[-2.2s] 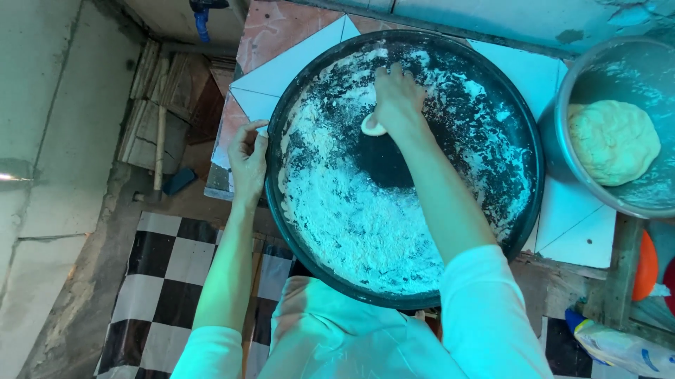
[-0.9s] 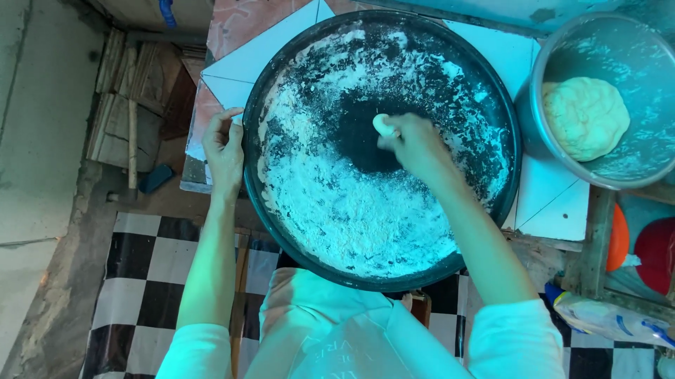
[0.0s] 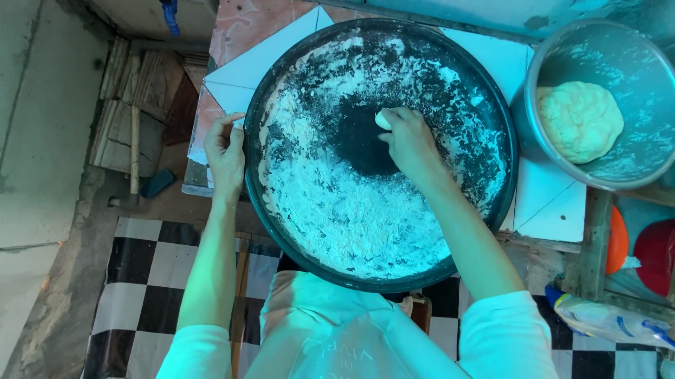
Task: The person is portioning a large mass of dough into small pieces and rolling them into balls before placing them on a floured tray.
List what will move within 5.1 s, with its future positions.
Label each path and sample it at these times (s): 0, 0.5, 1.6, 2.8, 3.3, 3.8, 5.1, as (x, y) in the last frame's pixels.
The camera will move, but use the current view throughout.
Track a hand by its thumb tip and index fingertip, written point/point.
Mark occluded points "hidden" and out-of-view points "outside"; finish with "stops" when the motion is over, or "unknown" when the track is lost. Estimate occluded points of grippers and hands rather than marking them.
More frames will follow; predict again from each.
small dough piece: (386, 120) (380, 131) (377, 122) (381, 149) (379, 121) (385, 147) (386, 141)
right hand: (386, 135)/(384, 122) (382, 119)/(387, 103) (383, 122)/(384, 109) (383, 157)/(387, 153) (377, 121)/(386, 114) (390, 161)/(390, 159) (383, 155)/(384, 146)

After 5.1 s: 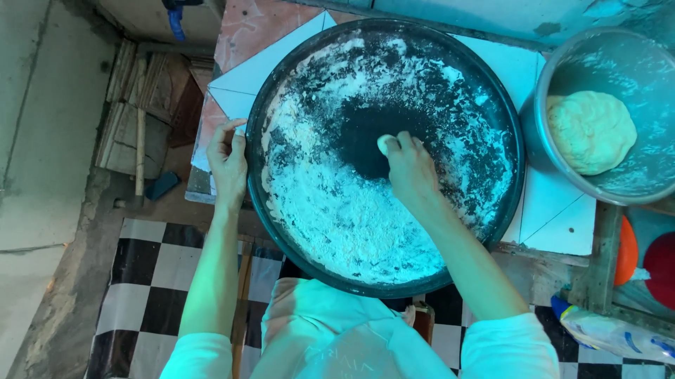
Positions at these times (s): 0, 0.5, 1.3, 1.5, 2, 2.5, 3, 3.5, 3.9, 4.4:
small dough piece: (387, 144) (383, 132) (388, 127) (382, 118) (385, 122) (388, 126) (387, 132) (385, 125) (382, 138) (378, 120)
right hand: (384, 158)/(385, 149) (384, 126)/(385, 117) (384, 120)/(394, 106) (385, 118)/(388, 113) (384, 170)/(386, 156) (387, 118)/(387, 115) (394, 135)/(398, 103) (378, 145)/(385, 127) (378, 144)/(390, 100) (379, 142)/(379, 129)

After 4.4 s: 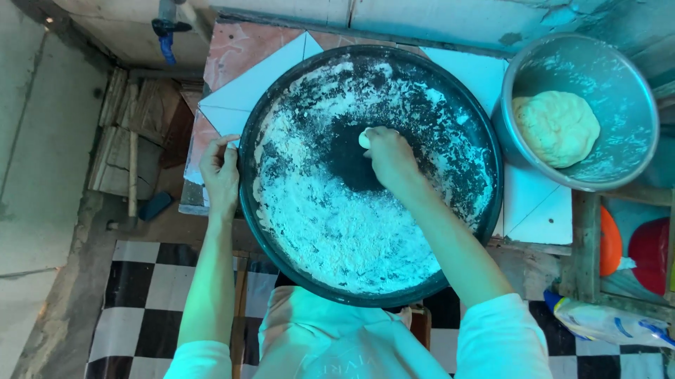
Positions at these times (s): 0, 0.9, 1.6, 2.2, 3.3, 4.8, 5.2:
small dough piece: (367, 138) (365, 139) (370, 141) (366, 166) (365, 164) (364, 142) (364, 161)
right hand: (367, 158)/(368, 146) (367, 138)/(366, 136) (366, 136)/(370, 129) (370, 179)/(370, 179) (369, 169)/(370, 143) (365, 155)/(367, 141) (361, 168)/(365, 128)

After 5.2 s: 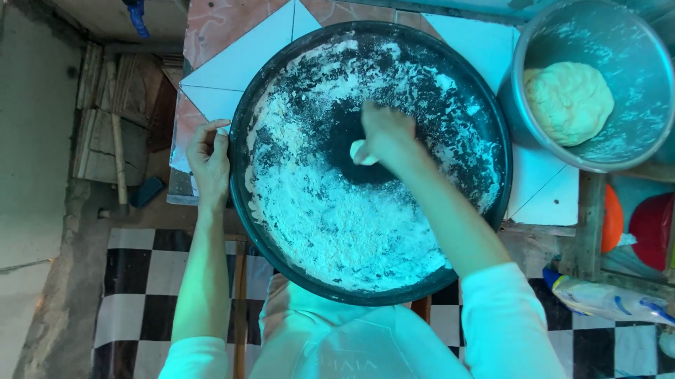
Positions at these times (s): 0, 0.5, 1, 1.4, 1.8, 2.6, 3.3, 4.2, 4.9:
small dough piece: (363, 153) (360, 138) (373, 160) (375, 144) (380, 151) (378, 147) (372, 156) (377, 149) (380, 142)
left hand: (217, 133)/(224, 123) (238, 138)/(228, 122) (236, 138)/(228, 127) (235, 138)/(227, 126) (234, 135)/(226, 125) (246, 135)/(230, 118) (371, 155)/(371, 152) (373, 154)/(377, 130) (374, 152)/(379, 138)
right hand: (360, 160)/(366, 116) (358, 135)/(361, 128) (375, 179)/(377, 148) (381, 141)/(382, 133) (388, 141)/(389, 139) (402, 141)/(392, 138) (488, 177)/(500, 163) stops

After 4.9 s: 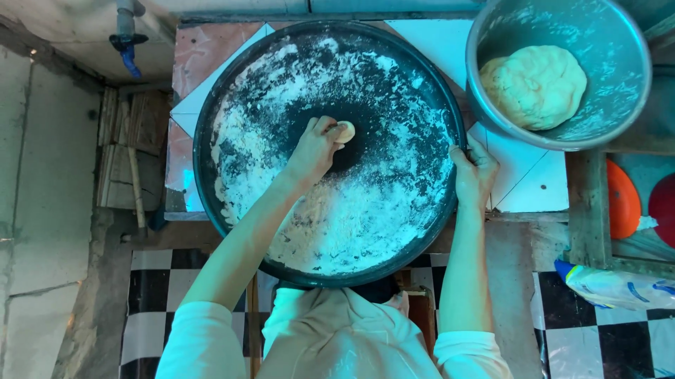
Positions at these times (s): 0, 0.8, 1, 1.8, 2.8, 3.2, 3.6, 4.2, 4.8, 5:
small dough piece: (344, 132) (352, 124) (341, 147) (343, 148) (337, 141) (344, 135) (345, 135) (342, 143) (346, 135) (346, 141)
left hand: (341, 142)/(343, 128) (354, 136)/(354, 126) (339, 157)/(334, 149) (338, 154)/(335, 149) (341, 142)/(330, 102) (348, 139)/(340, 136) (349, 133)/(337, 92) (330, 155)/(333, 148) (343, 141)/(344, 129) (337, 155)/(341, 144)

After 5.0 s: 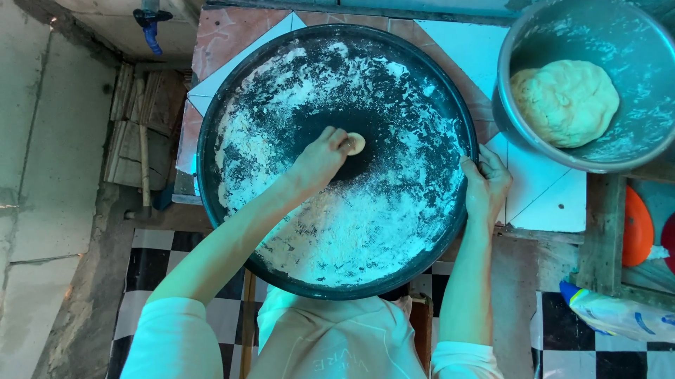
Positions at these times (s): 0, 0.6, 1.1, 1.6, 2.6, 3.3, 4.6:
small dough piece: (354, 143) (377, 126) (350, 131) (355, 119) (340, 149) (347, 146) (351, 140)
left hand: (343, 157)/(349, 146) (377, 129)/(367, 127) (356, 146)/(341, 119) (360, 133)/(355, 118) (343, 167)/(340, 157) (345, 158)/(346, 145) (352, 136)/(342, 101)

